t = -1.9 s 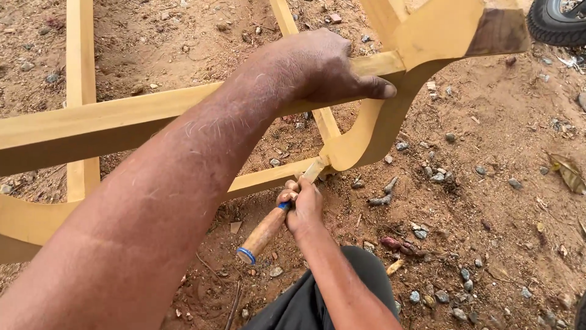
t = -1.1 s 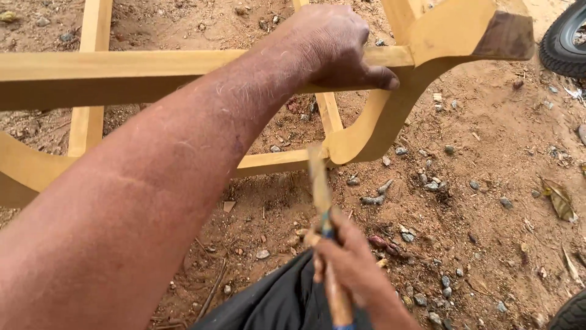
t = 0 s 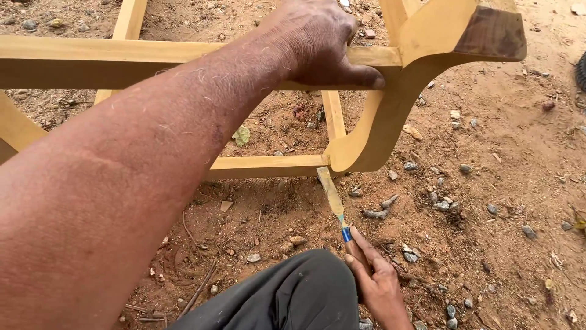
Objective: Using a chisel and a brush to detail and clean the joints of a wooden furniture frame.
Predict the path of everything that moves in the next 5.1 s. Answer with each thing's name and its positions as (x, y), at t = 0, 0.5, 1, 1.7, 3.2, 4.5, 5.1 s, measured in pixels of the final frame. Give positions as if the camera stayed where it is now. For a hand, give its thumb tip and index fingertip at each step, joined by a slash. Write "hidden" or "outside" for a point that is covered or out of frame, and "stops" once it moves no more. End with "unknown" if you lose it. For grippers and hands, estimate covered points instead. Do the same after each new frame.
wood-handled chisel with blue rings: (346, 234) (343, 232) (335, 229) (336, 229) (333, 236) (335, 227) (336, 229)
left hand: (379, 86)/(321, 56) (380, 86)/(331, 48) (378, 85)/(329, 50) (383, 82)/(329, 56) (379, 77)/(332, 54) (380, 76)/(329, 39) (384, 79)/(330, 33)
right hand: (350, 257)/(355, 231) (345, 255)/(351, 231) (333, 255)/(344, 230) (335, 248)/(346, 226) (334, 254)/(341, 235) (334, 242)/(345, 219) (335, 243)/(345, 221)

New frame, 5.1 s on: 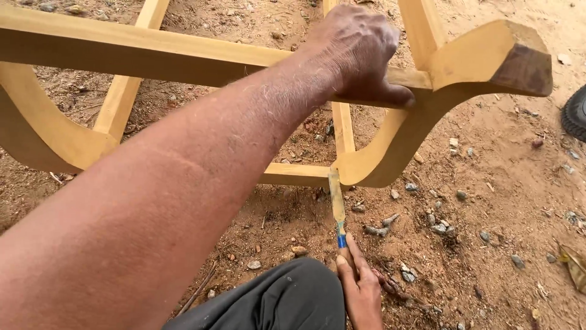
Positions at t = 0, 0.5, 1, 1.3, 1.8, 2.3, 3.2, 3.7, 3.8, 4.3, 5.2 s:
wood-handled chisel with blue rings: (342, 239) (344, 229) (373, 310) (319, 281) (269, 230) (302, 237) (267, 179) (267, 178) (275, 175) (281, 170) (286, 184)
left hand: (409, 104)/(362, 57) (408, 102)/(358, 60) (419, 86)/(366, 56) (419, 68)/(370, 49) (419, 71)/(372, 48) (412, 68)/(366, 50) (409, 81)/(362, 55) (409, 78)/(366, 37) (408, 78)/(364, 39) (408, 75)/(363, 41) (412, 71)/(370, 44)
right hand: (341, 253)/(351, 232) (346, 248)/(355, 229) (357, 329)/(341, 311) (338, 255)/(311, 248) (275, 207)/(277, 195) (314, 238)/(299, 229) (253, 174)/(256, 174) (262, 167)/(257, 170) (269, 164)/(263, 167) (273, 159)/(269, 163) (296, 173)/(286, 174)

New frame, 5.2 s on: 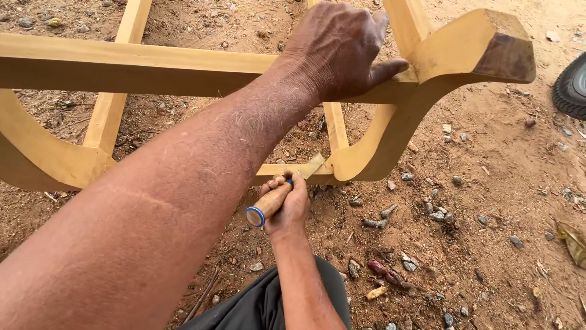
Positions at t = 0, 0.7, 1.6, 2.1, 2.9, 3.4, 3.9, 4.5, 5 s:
wood-handled chisel with blue rings: (287, 184) (320, 183) (308, 182) (315, 186) (311, 188) (313, 187) (309, 187) (301, 179) (302, 139)
left hand: (406, 65)/(362, 41) (402, 69)/(367, 24) (402, 70)/(371, 24) unknown
right hand: (297, 172)/(288, 175) (328, 170)/(325, 168) (314, 168)/(307, 169) (322, 173)/(316, 171) (318, 172)/(314, 174) (319, 171)/(316, 174) (310, 169)/(307, 178) (302, 167)/(301, 169) (289, 130)/(288, 129)

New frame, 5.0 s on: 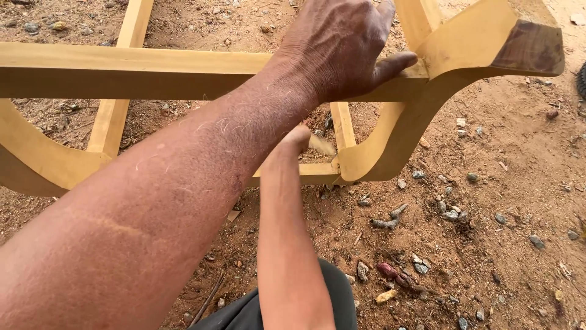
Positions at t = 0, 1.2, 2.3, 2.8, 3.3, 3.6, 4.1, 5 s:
wood-handled chisel with blue rings: (306, 138) (316, 192) (280, 197) (267, 188) (282, 181) (280, 182) (271, 187) (276, 185)
left hand: (414, 61)/(368, 19) (414, 61)/(373, 18) (412, 63)/(369, 19) (411, 63)/(368, 22) (410, 65)/(355, 34) (408, 66)/(361, 31) (414, 65)/(367, 24) (412, 62)/(357, 36)
right hand: (292, 129)/(292, 128) (328, 172)/(327, 181) (293, 189)/(279, 189) (283, 177)/(270, 181) (297, 177)/(281, 176) (292, 174)/(276, 177) (287, 179)/(272, 181) (292, 175)/(278, 178)

